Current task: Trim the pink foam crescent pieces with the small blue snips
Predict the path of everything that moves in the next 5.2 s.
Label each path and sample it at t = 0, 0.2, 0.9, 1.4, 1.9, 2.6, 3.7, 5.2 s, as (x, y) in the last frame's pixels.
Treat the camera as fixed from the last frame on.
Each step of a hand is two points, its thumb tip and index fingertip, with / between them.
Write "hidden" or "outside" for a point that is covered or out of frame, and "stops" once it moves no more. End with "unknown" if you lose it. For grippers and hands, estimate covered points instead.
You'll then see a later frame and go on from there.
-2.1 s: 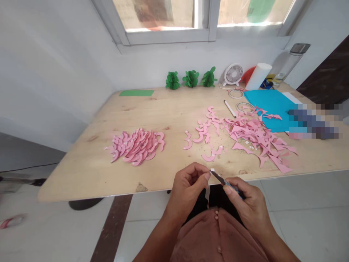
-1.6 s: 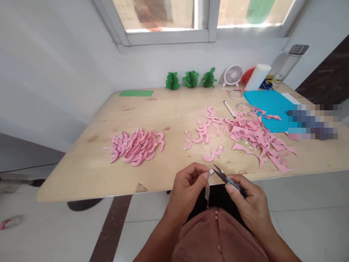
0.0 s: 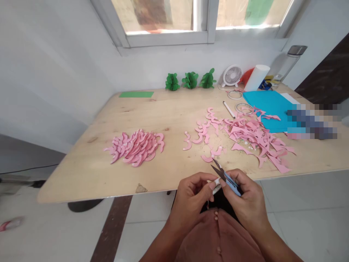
left hand: (218, 182)/(219, 183) (217, 182)/(217, 186) (208, 176)/(208, 178) (210, 175)/(210, 178) (209, 176)/(210, 178) (209, 177)/(210, 179) (209, 175)/(209, 177) (213, 176)/(210, 180)

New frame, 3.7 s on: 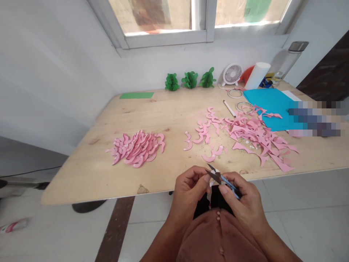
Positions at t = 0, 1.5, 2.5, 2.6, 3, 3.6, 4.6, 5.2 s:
left hand: (210, 175)/(210, 177) (214, 176)/(211, 180) (213, 175)/(211, 180) (213, 176)/(211, 180) (214, 176)/(211, 180) (210, 174)/(210, 178) (218, 184)/(217, 178) (211, 179)/(209, 184)
right hand: (220, 186)/(217, 185) (221, 185)/(216, 187) (221, 185)/(217, 186) (221, 185)/(217, 186) (221, 185)/(217, 185) (223, 184)/(222, 180) (220, 184)/(222, 188) (220, 183)/(221, 173)

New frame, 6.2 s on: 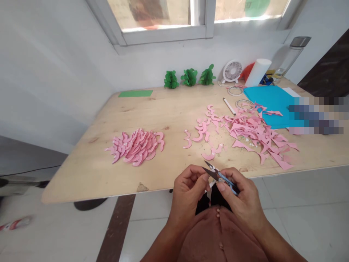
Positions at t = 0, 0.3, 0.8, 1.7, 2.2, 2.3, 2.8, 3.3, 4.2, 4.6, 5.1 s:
small blue snips: (221, 178) (221, 178) (222, 179) (221, 179) (221, 179) (221, 179) (222, 177) (228, 174) (296, 162) (300, 162) (279, 153)
thin roll of white tape: (209, 194) (209, 193) (210, 193) (210, 193) (210, 193) (210, 193) (210, 193) (215, 188) (258, 117) (261, 122) (258, 125)
left hand: (208, 173)/(207, 178) (208, 173)/(207, 177) (209, 175)/(208, 179) (206, 170)/(204, 173) (206, 169)/(204, 172) (206, 169)/(204, 172) (207, 168)/(204, 171) (215, 164)/(211, 168) (266, 125)/(269, 121) (267, 129)/(271, 124) (252, 133)/(257, 131)
right hand: (217, 183)/(217, 182) (218, 183)/(216, 182) (219, 183)/(219, 183) (218, 184)/(218, 183) (218, 183)/(218, 183) (219, 184)/(218, 184) (219, 182)/(218, 182) (225, 177)/(224, 179) (296, 161)/(290, 162) (297, 161)/(293, 160) (278, 154)/(275, 155)

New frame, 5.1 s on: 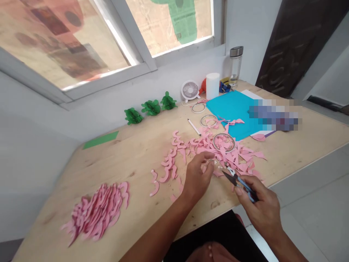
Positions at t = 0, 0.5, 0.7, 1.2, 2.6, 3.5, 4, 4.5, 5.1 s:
small blue snips: (240, 182) (190, 198) (179, 201) (175, 204) (172, 208) (171, 211) (174, 210) (212, 173) (232, 154)
small white tape piece: hidden hidden hidden hidden hidden (164, 197) (162, 197) (165, 198) (164, 205)
left hand: (211, 161)/(215, 157) (172, 191)/(175, 184) (163, 196)/(164, 194) (163, 196)/(164, 196) (159, 200)/(158, 193) (161, 195)/(155, 184) (159, 194)/(154, 184) (161, 200)/(156, 188) (161, 205)/(156, 192)
right hand: (237, 186)/(238, 183) (195, 201)/(199, 194) (186, 205)/(189, 196) (182, 206)/(186, 198) (179, 211)/(184, 200) (178, 214)/(183, 204) (182, 213)/(186, 203) (212, 176)/(219, 171) (228, 157)/(237, 156)

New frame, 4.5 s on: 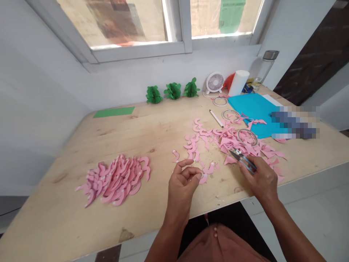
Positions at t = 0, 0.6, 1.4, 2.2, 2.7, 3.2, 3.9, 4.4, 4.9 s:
small blue snips: (243, 160) (255, 148) (258, 154) stops
small white tape piece: (204, 172) (205, 178) (207, 180) (208, 182) (207, 183) (207, 183) (206, 183) (208, 184) (210, 188)
left hand: (202, 173)/(192, 163) (203, 177)/(193, 166) (203, 179)/(193, 166) (205, 181)/(195, 168) (204, 183)/(194, 170) (204, 184)/(193, 172) (204, 183)/(193, 171) (206, 186)/(196, 174) (208, 188)/(198, 176)
right hand: (241, 163)/(245, 160) (251, 151)/(257, 152) (214, 181)/(212, 184) (213, 183)/(212, 187) (211, 184)/(211, 187) (212, 185)/(212, 188) (214, 182)/(213, 176) (210, 183)/(210, 176) (212, 186)/(211, 178)

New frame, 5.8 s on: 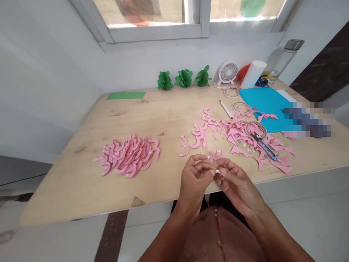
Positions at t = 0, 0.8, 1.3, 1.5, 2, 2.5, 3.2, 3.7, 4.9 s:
small white tape piece: (217, 171) (225, 170) (227, 165) (226, 165) (226, 165) (226, 167) (225, 173) (219, 187) hidden
pink foam double-crescent piece: (185, 146) (185, 146) (185, 146) (185, 146) (186, 146) (187, 149) (193, 177) (193, 186) (205, 184)
left hand: (217, 170)/(207, 160) (214, 170)/(203, 161) (179, 156)/(171, 148) (180, 155)/(175, 142) (190, 161)/(187, 146) (189, 167)/(187, 150) (195, 203)/(191, 186) (191, 205)/(194, 195) (198, 182)/(188, 169)
right hand: (220, 169)/(220, 164) (227, 168)/(226, 162) (231, 163)/(230, 159) (229, 164)/(228, 159) (230, 164)/(228, 161) (229, 166)/(228, 161) (229, 172)/(227, 166) (223, 184)/(221, 177) (222, 182)/(214, 167)

